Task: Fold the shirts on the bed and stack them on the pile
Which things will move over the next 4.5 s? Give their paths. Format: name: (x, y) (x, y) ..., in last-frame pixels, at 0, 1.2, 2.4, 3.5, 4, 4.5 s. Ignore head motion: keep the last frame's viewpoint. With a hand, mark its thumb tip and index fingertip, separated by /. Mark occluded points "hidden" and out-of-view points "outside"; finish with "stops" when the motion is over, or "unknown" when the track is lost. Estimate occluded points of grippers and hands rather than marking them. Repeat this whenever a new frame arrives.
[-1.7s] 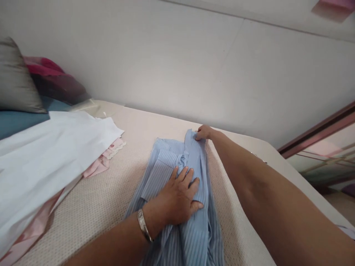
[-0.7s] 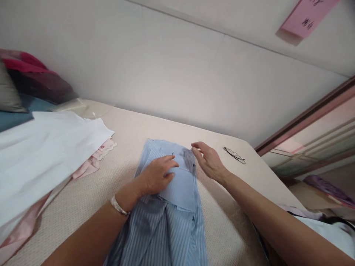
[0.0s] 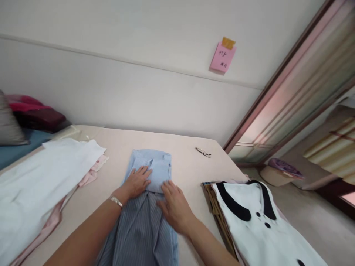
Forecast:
light blue striped shirt: (145, 207) (141, 232) (143, 232) (147, 249) (152, 242) (151, 212)
left hand: (150, 180)/(152, 171) (101, 261)/outside outside/(103, 256) unknown
right hand: (160, 200)/(161, 186) outside outside outside (187, 240)/(178, 231) (167, 193)/(167, 193)

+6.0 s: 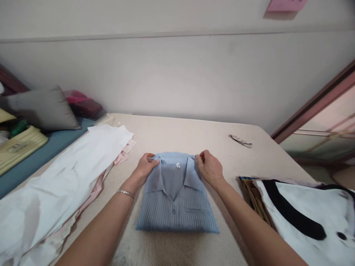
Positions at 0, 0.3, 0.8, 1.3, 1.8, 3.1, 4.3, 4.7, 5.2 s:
left hand: (160, 160)/(155, 157) (160, 163)/(156, 155) (159, 153)/(159, 155) (160, 152)/(158, 154) (164, 153)/(163, 154) (167, 157)/(167, 155) (163, 204)/(161, 200) (149, 178)/(155, 174) (139, 193)/(159, 180)
right hand: (197, 156)/(199, 158) (192, 164)/(194, 161) (192, 158)/(192, 159) (194, 159)/(194, 160) (193, 157)/(191, 152) (183, 162)/(182, 156) (197, 208)/(197, 208) (199, 227)/(196, 201) (203, 201)/(193, 196)

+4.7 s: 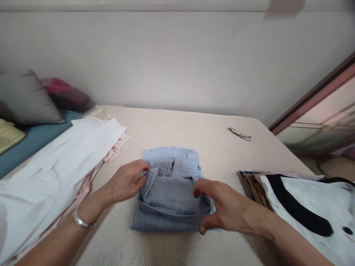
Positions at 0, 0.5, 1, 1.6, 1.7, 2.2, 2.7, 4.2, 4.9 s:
light blue striped shirt: (173, 192) (172, 192) (175, 191) (175, 190) (174, 190) (174, 187) (172, 186) (199, 235) outside
left hand: (144, 177)/(150, 172) (133, 193)/(155, 179) (152, 161)/(151, 164) (159, 151)/(157, 148) (160, 150)/(158, 149) (154, 148)/(151, 149) (162, 167)/(159, 153) (181, 221)/(176, 190) outside
right hand: (201, 231)/(197, 201) (204, 200)/(193, 194) (196, 157)/(203, 166) (191, 151)/(193, 148) (190, 149)/(191, 148) (188, 148)/(190, 148) (175, 165)/(183, 151) (221, 212)/(217, 203) outside

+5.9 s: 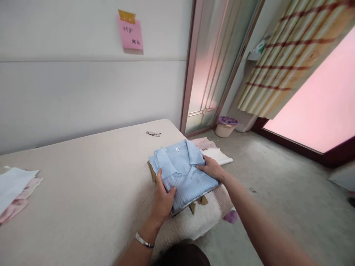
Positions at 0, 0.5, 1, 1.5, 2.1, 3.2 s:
white shirt: (12, 186) (12, 186) (12, 186) (12, 186) (12, 186) outside
left hand: (172, 185)/(159, 169) (155, 157)/(155, 151) (169, 159)/(166, 150) (165, 164)/(163, 154) (12, 244)/(20, 235) (29, 247)/(38, 245)
right hand: (199, 165)/(200, 158) (188, 154)/(190, 153) (177, 150)/(181, 143) (176, 153)/(179, 146) (153, 199)/(156, 182) (80, 232)/(89, 241)

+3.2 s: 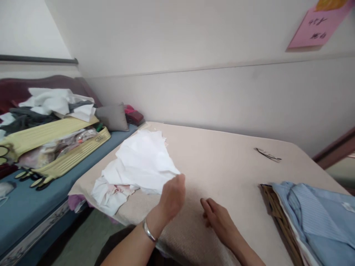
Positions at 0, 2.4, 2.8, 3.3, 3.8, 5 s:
white shirt: (144, 163) (148, 158) (148, 161) (158, 167) (180, 182) (192, 185)
left hand: (181, 184)/(182, 186) (166, 184)/(168, 180) (162, 196)/(167, 191) (187, 201)/(192, 201) (164, 182)/(167, 184) (159, 183)/(156, 187)
right hand: (202, 200)/(203, 212) (199, 218)/(204, 206) (199, 217)/(205, 208) (200, 210)/(195, 190) (232, 190)/(233, 200) (246, 200)/(250, 211)

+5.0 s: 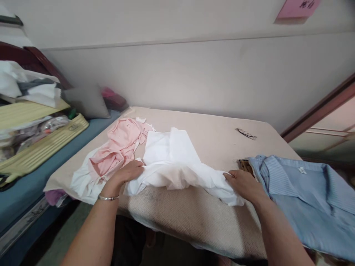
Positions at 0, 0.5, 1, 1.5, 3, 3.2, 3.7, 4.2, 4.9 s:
left hand: (144, 168)/(142, 172) (143, 161)/(142, 165) (150, 169)/(157, 163) (162, 168)/(162, 169) (164, 173)/(159, 168) (173, 163)/(170, 157) (185, 166)/(191, 172) (190, 163)/(198, 168) (187, 163)/(197, 178)
right hand: (226, 174)/(229, 182) (234, 167)/(237, 176) (230, 166)/(234, 166) (175, 184)/(176, 183) (199, 179)/(200, 183) (202, 173)/(202, 177) (201, 187)/(201, 191) (202, 179)/(206, 184) (209, 180)/(203, 175)

